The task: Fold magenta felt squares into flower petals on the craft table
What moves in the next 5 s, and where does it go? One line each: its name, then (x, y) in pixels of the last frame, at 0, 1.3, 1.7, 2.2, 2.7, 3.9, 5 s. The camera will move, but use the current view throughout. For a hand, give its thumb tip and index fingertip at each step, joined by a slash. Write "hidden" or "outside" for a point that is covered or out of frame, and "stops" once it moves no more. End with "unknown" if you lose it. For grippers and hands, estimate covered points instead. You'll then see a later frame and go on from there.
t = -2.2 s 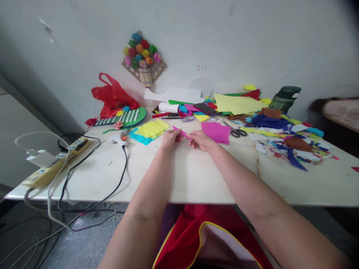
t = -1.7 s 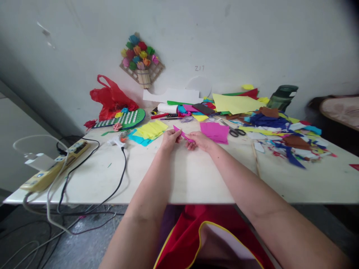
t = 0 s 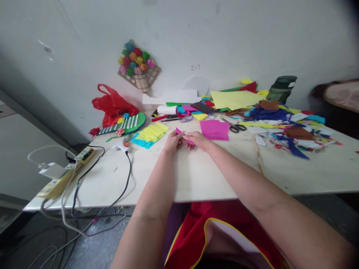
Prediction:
narrow folded magenta strip: (184, 137) (184, 132) (185, 135) (184, 131) (189, 137) (182, 128) (177, 126)
left hand: (186, 132)/(182, 136) (188, 131)/(185, 135) (180, 127)/(181, 131) (187, 129)/(183, 134) (188, 131)/(182, 135) (184, 128)/(183, 134) (175, 134)/(175, 132)
right hand: (182, 136)/(184, 141) (183, 135)/(183, 139) (182, 138)/(184, 141) (183, 134)/(183, 139) (184, 134)/(185, 139) (184, 132)/(187, 138) (210, 125)/(208, 125)

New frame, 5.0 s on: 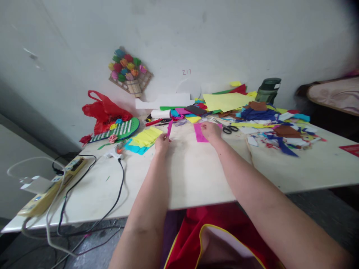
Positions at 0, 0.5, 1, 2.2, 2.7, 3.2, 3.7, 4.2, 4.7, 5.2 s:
magenta felt square: (202, 133) (202, 133) (202, 133) (200, 131) (199, 132) (193, 128) (178, 143) (173, 142) (175, 149) (175, 154)
left hand: (170, 138)/(169, 136) (169, 137)/(167, 140) (163, 137)/(158, 135) (167, 141)/(168, 136) (173, 138)/(174, 136) (174, 133)/(173, 133) (171, 129)/(176, 134) (178, 136)/(178, 133) (174, 134)/(175, 136) (181, 142)/(178, 143)
right hand: (203, 128)/(201, 127) (207, 135)/(203, 132) (207, 137)/(203, 134) (199, 136)/(200, 132) (200, 131)/(200, 133) (203, 122)/(202, 124) (198, 125)/(197, 125) (195, 124)/(192, 132) (187, 138)/(191, 138) (186, 142)/(188, 141)

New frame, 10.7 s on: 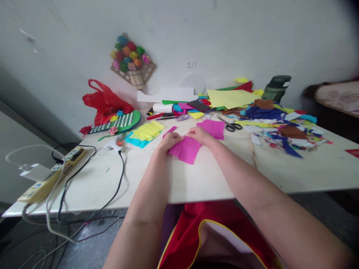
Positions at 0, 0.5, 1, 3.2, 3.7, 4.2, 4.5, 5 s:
left hand: (186, 138)/(180, 142) (187, 138)/(182, 142) (183, 133)/(178, 142) (180, 131)/(180, 137) (179, 131)/(176, 135) stops
right hand: (185, 135)/(188, 137) (185, 135)/(187, 136) (186, 134)/(189, 136) (183, 140)/(186, 137) (183, 134)/(184, 135) (184, 133)/(182, 129) (186, 134)/(182, 131) (187, 135)/(182, 134)

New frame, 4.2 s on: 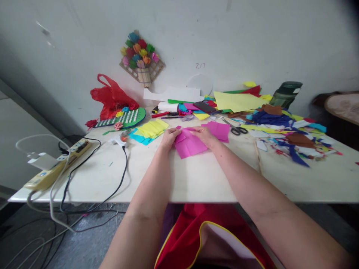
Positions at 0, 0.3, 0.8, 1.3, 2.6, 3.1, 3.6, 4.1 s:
right hand: (189, 133)/(187, 129) (190, 134)/(186, 131) (191, 136)/(186, 134) (191, 136)/(186, 135) (189, 137)/(186, 136) (190, 137)/(185, 136) (193, 132)/(187, 135) (189, 133)/(195, 137)

